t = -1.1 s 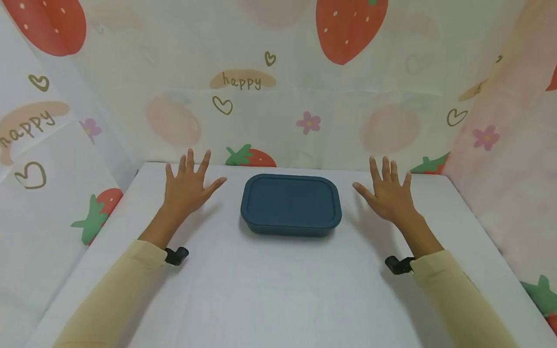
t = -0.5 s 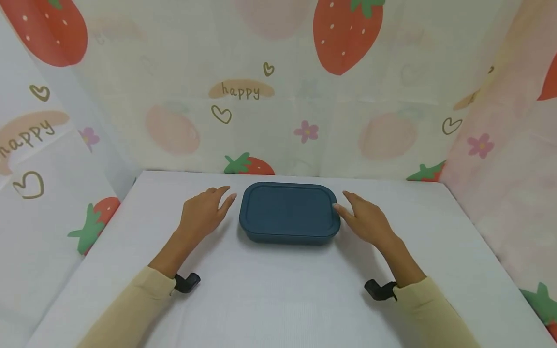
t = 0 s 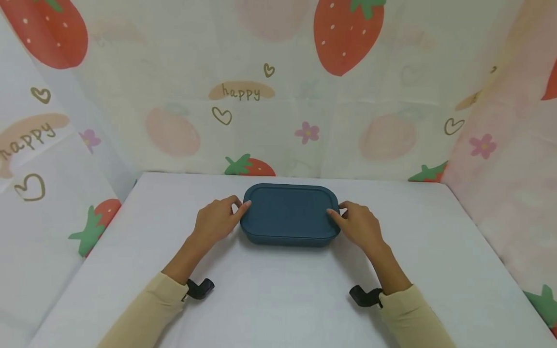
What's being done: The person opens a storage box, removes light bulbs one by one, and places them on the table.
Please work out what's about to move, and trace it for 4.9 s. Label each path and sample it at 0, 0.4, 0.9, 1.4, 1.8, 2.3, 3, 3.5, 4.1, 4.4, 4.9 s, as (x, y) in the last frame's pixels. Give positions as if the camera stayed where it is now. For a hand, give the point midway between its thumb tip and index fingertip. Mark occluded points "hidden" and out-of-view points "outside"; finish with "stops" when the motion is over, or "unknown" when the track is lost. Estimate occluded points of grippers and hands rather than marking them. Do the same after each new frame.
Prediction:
dark blue box lid: (290, 211) (290, 210) (290, 210) (290, 209) (290, 207) (289, 205) (287, 206) (293, 224) (290, 250) (288, 263) (285, 281)
left hand: (244, 205) (246, 210) (245, 210) (245, 209) (245, 209) (242, 205) (238, 203) (242, 222) (235, 244) (233, 254) (229, 271)
right hand: (327, 207) (328, 209) (327, 208) (327, 207) (328, 206) (326, 205) (326, 206) (336, 219) (336, 242) (334, 256) (331, 273)

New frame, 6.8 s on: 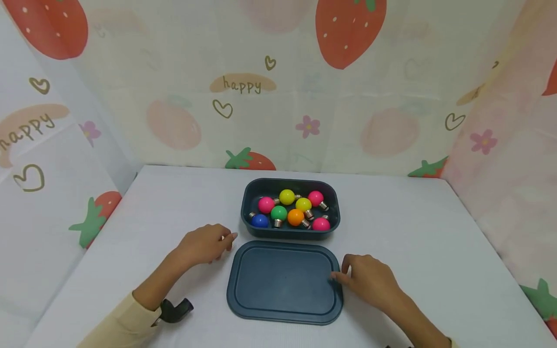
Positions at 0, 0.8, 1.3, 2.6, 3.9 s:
left hand: (234, 240) (242, 193) (248, 187) unknown
right hand: (331, 270) (322, 228) (309, 209) (295, 203) (300, 198)

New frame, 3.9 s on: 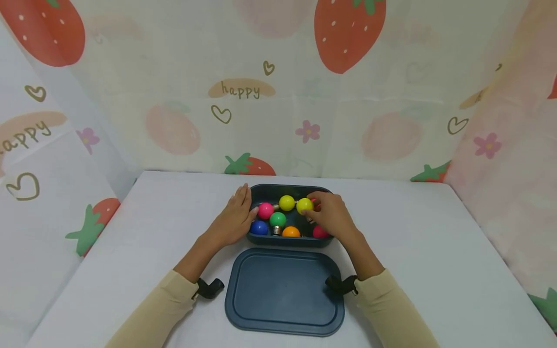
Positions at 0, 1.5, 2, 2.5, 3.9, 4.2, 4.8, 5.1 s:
yellow light bulb: (305, 207) (341, 187) (352, 187) (356, 193) (354, 203) stops
right hand: (300, 203) (335, 184) (345, 184) (349, 188) (349, 200) (350, 199) (351, 188) (342, 184)

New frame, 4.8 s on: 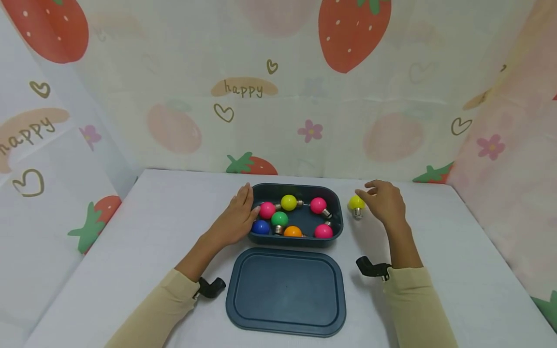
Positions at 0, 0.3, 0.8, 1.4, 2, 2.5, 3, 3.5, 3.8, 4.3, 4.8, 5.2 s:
orange light bulb: (293, 232) (293, 232) (293, 232) (293, 232) (293, 232) (292, 232) (292, 230) (293, 227) (294, 226) (296, 221) (303, 217) (312, 214)
right hand: (353, 188) (344, 185) (322, 190) (297, 212) (286, 223) (286, 227) (285, 225) (285, 220) (287, 218) (289, 212) (297, 209) (305, 206)

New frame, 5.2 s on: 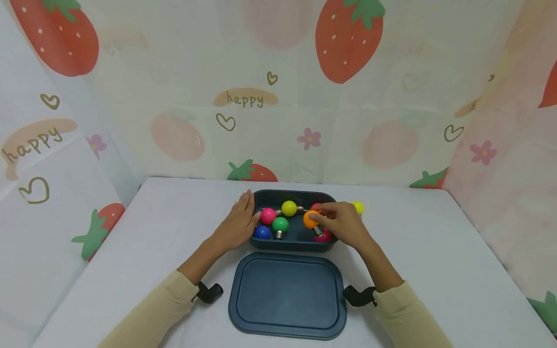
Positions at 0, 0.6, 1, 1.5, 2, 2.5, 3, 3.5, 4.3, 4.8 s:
orange light bulb: (312, 219) (327, 210) (337, 206) (350, 202) (360, 200) (368, 203) (374, 208) (374, 211) stops
right hand: (305, 211) (320, 202) (330, 198) (343, 194) (354, 192) (362, 195) (368, 200) (369, 204) stops

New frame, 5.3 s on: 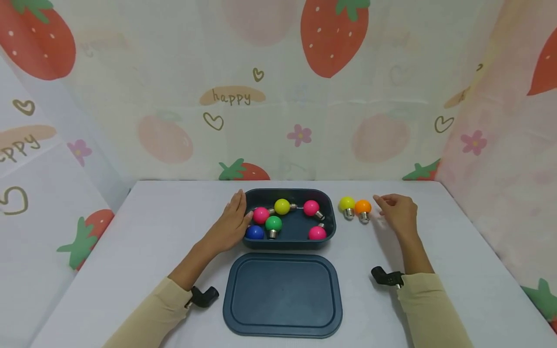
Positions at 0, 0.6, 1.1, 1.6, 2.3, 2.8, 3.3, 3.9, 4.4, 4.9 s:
right hand: (368, 196) (364, 186) (347, 185) (328, 189) (302, 205) (286, 213) (275, 217) (271, 218) (266, 217) (265, 218)

